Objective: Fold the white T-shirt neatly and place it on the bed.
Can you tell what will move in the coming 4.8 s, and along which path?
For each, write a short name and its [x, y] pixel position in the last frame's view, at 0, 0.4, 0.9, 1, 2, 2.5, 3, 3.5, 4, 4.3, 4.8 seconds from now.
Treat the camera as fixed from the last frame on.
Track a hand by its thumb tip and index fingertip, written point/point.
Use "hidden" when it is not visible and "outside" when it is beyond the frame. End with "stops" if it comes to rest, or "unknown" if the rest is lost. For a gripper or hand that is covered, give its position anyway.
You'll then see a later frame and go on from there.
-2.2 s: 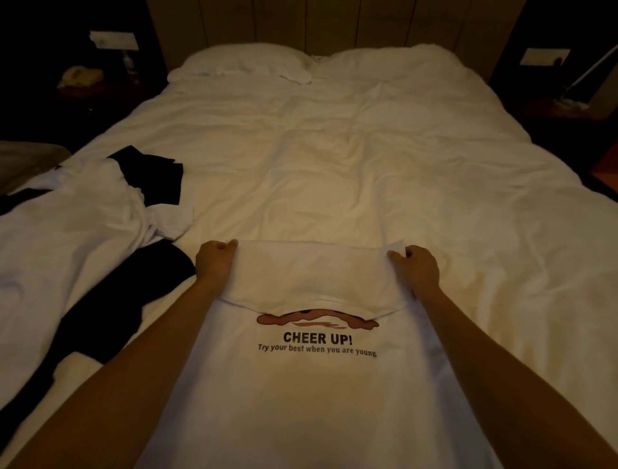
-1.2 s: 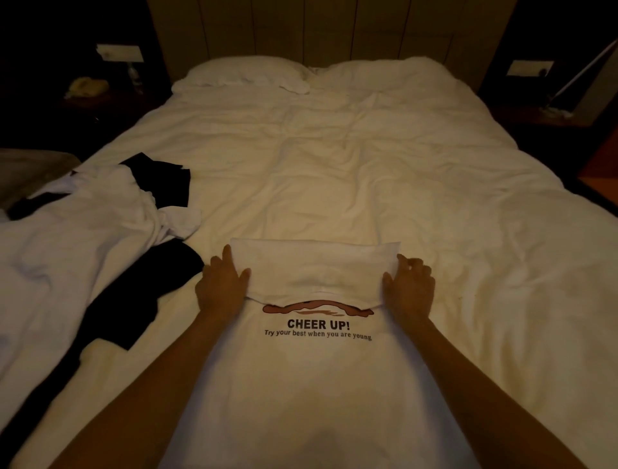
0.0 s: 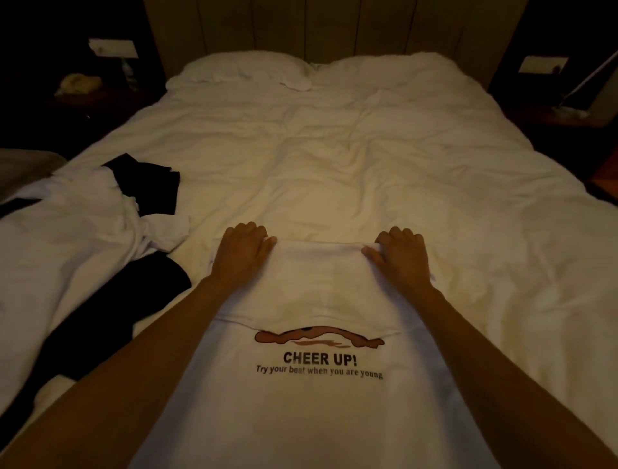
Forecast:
white T-shirt with CHEER UP print: [319, 358] [320, 391] [318, 440] [318, 444] [321, 422] [321, 428] [321, 404] [316, 417] [309, 423] [320, 423] [320, 417]
left hand: [271, 237]/[260, 248] [252, 267]/[244, 274] [237, 405]/[235, 398] [232, 421]/[232, 413] [193, 397]/[196, 378] [197, 358]/[201, 349] [199, 337]/[192, 317] [191, 351]/[179, 323] [202, 372]/[173, 338] [248, 396]/[245, 342] [265, 334]/[255, 310]
right hand: [368, 247]/[383, 252] [392, 267]/[399, 274] [403, 418]/[406, 419] [400, 439]/[405, 440] [438, 404]/[442, 383] [439, 376]/[442, 371] [429, 346]/[434, 323] [438, 365]/[458, 354] [399, 381]/[415, 347] [397, 388]/[397, 346] [384, 340]/[391, 317]

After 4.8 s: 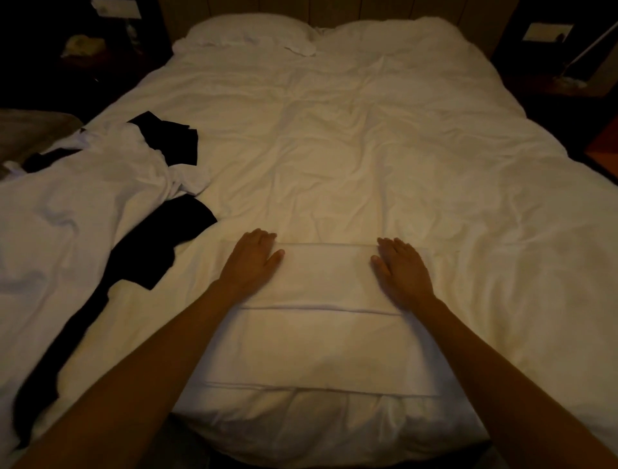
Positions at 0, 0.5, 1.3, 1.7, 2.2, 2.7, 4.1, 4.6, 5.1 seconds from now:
white T-shirt with CHEER UP print: [323, 314] [327, 315] [326, 310] [323, 328] [327, 329] [316, 326] [321, 336] stops
left hand: [282, 251]/[271, 239] [286, 240]/[262, 253] [263, 264]/[248, 265] [263, 348]/[257, 334] [283, 360]/[277, 353] [412, 309]/[403, 291] [271, 344]/[258, 321] [193, 351]/[178, 345] [189, 330]/[185, 331]
right hand: [375, 257]/[382, 245] [359, 255]/[377, 257] [385, 273]/[392, 270] [385, 355]/[383, 345] [403, 367]/[401, 362] [445, 341]/[449, 342] [330, 353]/[334, 324] [217, 318]/[233, 288] [216, 281]/[222, 282]

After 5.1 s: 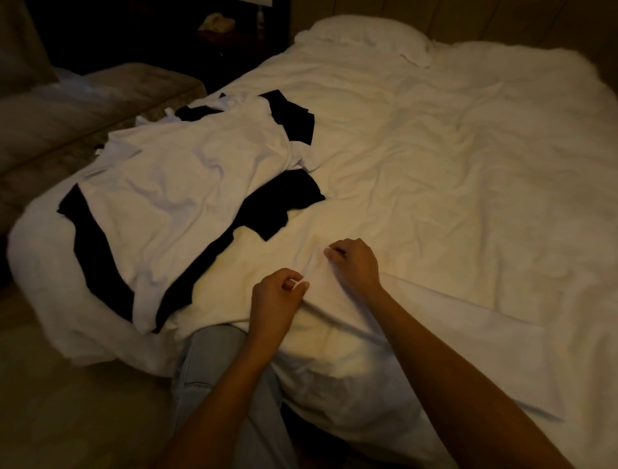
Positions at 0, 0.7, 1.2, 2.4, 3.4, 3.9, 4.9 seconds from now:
white T-shirt with CHEER UP print: [420, 324] [423, 324] [420, 319] [416, 318] [434, 316] [414, 304] [339, 287]
left hand: [304, 283]/[301, 282] [319, 274]/[301, 288] [311, 264]/[304, 268] [405, 315]/[388, 277] [435, 308]/[428, 286] unknown
right hand: [327, 249]/[328, 252] [350, 329]/[353, 308] [371, 326]/[373, 312] [530, 342]/[528, 352] [532, 325]/[529, 323] [464, 248]/[467, 250] [347, 249]/[340, 250]

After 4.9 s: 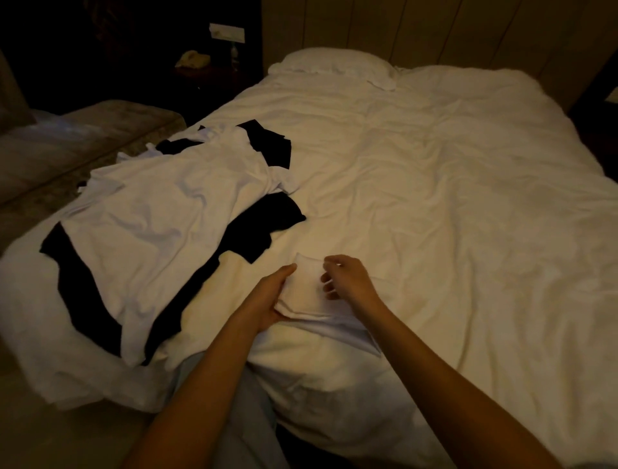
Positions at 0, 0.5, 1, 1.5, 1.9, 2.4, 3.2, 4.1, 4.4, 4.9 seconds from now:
white T-shirt with CHEER UP print: [323, 302] [333, 297] [334, 295] [332, 295] [346, 297] [429, 292] [491, 248] [486, 247] [494, 242] [494, 242]
left hand: [297, 265]/[305, 280] [296, 278]/[295, 288] [295, 283]/[290, 290] [311, 272]/[283, 276] [320, 286]/[315, 288] [421, 262]/[422, 271] [484, 208]/[473, 217] [505, 237]/[493, 228] [499, 215]/[487, 194] [354, 219]/[333, 198]
right hand: [328, 264]/[322, 266] [360, 337]/[371, 306] [384, 348]/[381, 325] [372, 295]/[387, 306] [389, 308]/[393, 299] [501, 278]/[494, 281] [559, 226]/[556, 236] [537, 238]/[534, 237] [527, 221]/[533, 211] [398, 224]/[406, 207]

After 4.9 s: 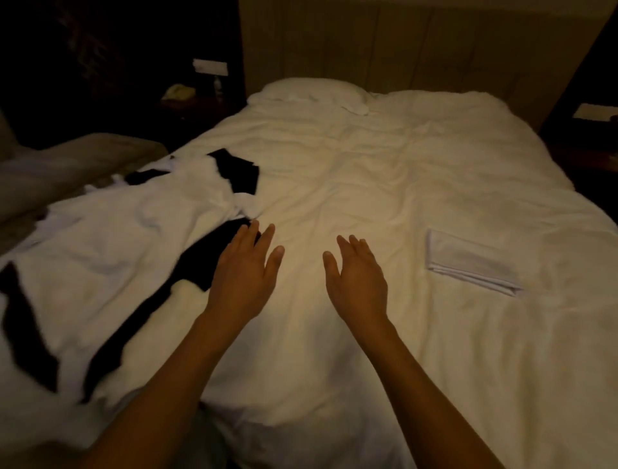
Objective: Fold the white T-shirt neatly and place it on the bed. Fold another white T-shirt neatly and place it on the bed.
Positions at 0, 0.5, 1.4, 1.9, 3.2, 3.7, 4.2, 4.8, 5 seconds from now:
white T-shirt with blue and black lettering: [121, 247] [121, 247] [129, 237] [148, 266] [207, 339] [246, 337] [356, 292] [456, 314] [468, 315]
left hand: [280, 248]/[268, 226] [140, 274]/[131, 259] [124, 241]/[135, 235] [165, 267]/[165, 288] [242, 271]/[253, 280] [271, 246]/[286, 250] [369, 220]/[384, 232] [428, 203]/[442, 210] [460, 226]/[469, 240]
right hand: [329, 250]/[343, 232] [188, 258]/[203, 243] [175, 234]/[177, 230] [219, 251]/[215, 263] [268, 252]/[252, 265] [326, 244]/[310, 247] [445, 155]/[425, 159] [567, 130]/[534, 151] [574, 141]/[600, 176]

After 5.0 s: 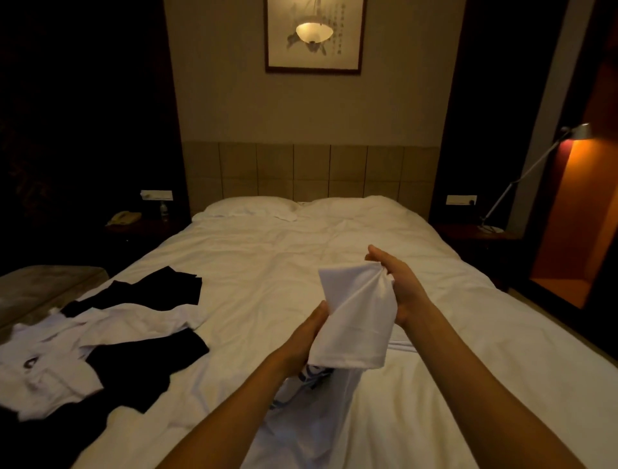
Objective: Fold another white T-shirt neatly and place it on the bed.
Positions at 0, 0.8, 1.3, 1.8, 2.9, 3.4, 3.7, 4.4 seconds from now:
white T-shirt with blue and black lettering: [333, 367] [283, 332] [325, 329] [321, 322] [265, 344] [319, 330] [297, 334] [268, 324]
left hand: [330, 307]/[343, 315] [306, 207]/[309, 241] [291, 215]/[314, 225] [291, 243]/[304, 252] [293, 194]/[290, 207] [271, 276]/[280, 279] [225, 226]/[237, 225] [202, 196]/[209, 206]
right hand: [369, 250]/[374, 270] [323, 222]/[302, 232] [310, 196]/[302, 217] [328, 181]/[335, 201] [270, 269]/[260, 246] [323, 174]/[314, 191] [341, 185]/[344, 209] [353, 171]/[342, 187]

